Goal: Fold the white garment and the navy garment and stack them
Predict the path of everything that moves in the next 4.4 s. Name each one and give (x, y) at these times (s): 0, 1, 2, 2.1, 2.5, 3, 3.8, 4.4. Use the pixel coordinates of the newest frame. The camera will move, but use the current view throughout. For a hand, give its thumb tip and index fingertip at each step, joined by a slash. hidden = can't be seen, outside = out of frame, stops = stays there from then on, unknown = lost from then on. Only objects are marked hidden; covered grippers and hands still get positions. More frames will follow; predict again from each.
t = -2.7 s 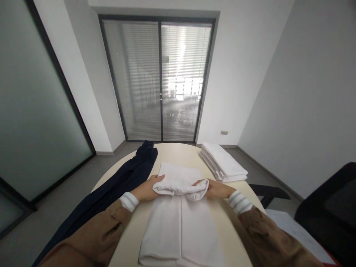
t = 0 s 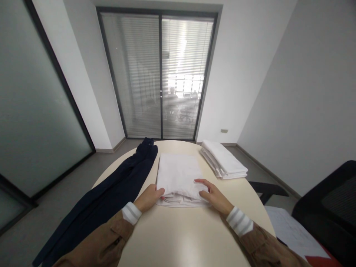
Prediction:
white garment: (180, 179) (181, 180) (181, 179) (181, 179) (182, 180) (181, 181) (183, 195) (183, 204)
left hand: (163, 192)/(162, 199) (159, 189)/(160, 188) (170, 187)/(172, 178) (177, 192)/(181, 177) (179, 207)/(189, 194) (183, 203)/(188, 199) (158, 168)/(162, 158) (162, 165)/(163, 165)
right hand: (201, 193)/(195, 182) (202, 188)/(198, 185) (200, 184)/(197, 176) (194, 192)/(189, 179) (189, 198)/(186, 190) (185, 184)/(181, 174) (186, 193)/(180, 175) (203, 172)/(197, 165)

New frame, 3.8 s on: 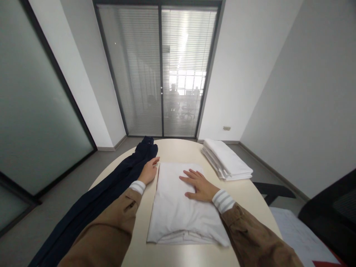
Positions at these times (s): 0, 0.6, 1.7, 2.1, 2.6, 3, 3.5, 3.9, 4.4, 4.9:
white garment: (183, 199) (183, 208) (183, 207) (182, 206) (184, 211) (183, 211) (184, 210) (186, 201) (181, 187) (184, 185)
left hand: (157, 169)/(161, 159) (161, 166)/(162, 166) (160, 168)/(160, 168) (165, 170)/(164, 165) (179, 189)/(181, 174) (177, 183)/(175, 171) (169, 175)/(165, 164) (171, 172)/(166, 163) (166, 165)/(162, 155) (168, 176)/(168, 167)
right hand: (187, 197)/(180, 178) (204, 174)/(198, 166) (202, 169)/(202, 169) (200, 168)/(199, 166) (183, 183)/(181, 171) (193, 177)/(196, 169) (201, 170)/(204, 165) unknown

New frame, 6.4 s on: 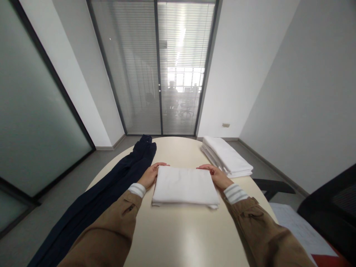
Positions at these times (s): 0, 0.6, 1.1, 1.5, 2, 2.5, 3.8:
left hand: (165, 167)/(166, 165) (161, 168)/(157, 168) (187, 196)/(191, 179) (185, 206)/(194, 183) (188, 205)/(192, 181) (180, 183)/(176, 171) (170, 173)/(160, 164)
right hand: (202, 175)/(201, 169) (201, 175)/(197, 168) (200, 175)/(195, 169) (200, 174)/(196, 169) (195, 173)/(190, 164) (188, 177)/(188, 168) (201, 173)/(201, 164)

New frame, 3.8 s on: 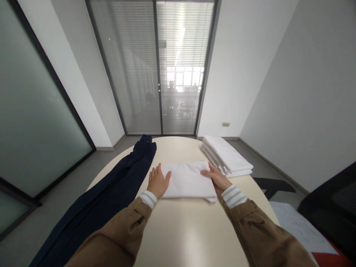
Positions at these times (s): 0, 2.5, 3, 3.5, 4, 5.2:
white garment: (186, 180) hidden (226, 148) stops
left hand: (170, 173)/(160, 164) (171, 173)/(171, 169) (171, 172)/(172, 169) (171, 173)/(172, 169) (170, 175)/(171, 171) (147, 171)/(146, 169)

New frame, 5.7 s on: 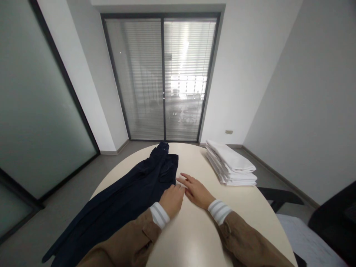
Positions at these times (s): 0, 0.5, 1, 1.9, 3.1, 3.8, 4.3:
navy buttoned garment: (127, 196) (127, 195) (137, 197) (158, 209) (178, 218) (170, 212) (170, 214)
left hand: (180, 195)/(184, 192) (171, 196)/(171, 195) (171, 207)/(166, 200) outside/(210, 237) (198, 216)/(195, 217) (133, 173)/(132, 170) (147, 185)/(149, 175)
right hand: (187, 190)/(177, 180) (181, 191)/(175, 187) (194, 179)/(192, 179) (189, 185)/(191, 175) (185, 180)/(187, 174) (192, 178)/(200, 170) (187, 184)/(189, 174)

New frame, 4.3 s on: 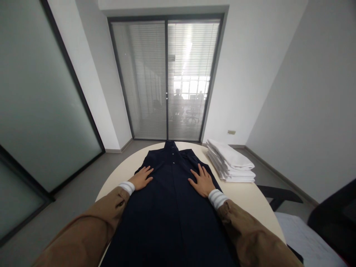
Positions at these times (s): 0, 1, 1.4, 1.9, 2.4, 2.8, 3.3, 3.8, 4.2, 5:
navy buttoned garment: (172, 205) (173, 199) (173, 197) (174, 193) (175, 192) (174, 193) (174, 199) (171, 201) (172, 196) (172, 195)
left hand: (152, 178)/(153, 170) (154, 168)/(156, 166) (157, 166)/(158, 165) (155, 165)/(156, 163) (154, 165)/(154, 163) (150, 165)/(148, 164) (145, 169)/(145, 169) (143, 166)/(139, 170) (148, 155)/(150, 156) (158, 163)/(156, 158)
right hand: (189, 179)/(191, 170) (187, 167)/(186, 160) (192, 158)/(191, 156) (194, 155)/(191, 153) (197, 154)/(201, 150) (202, 160)/(200, 158) (189, 175)/(191, 164) (190, 178)/(192, 166) unknown

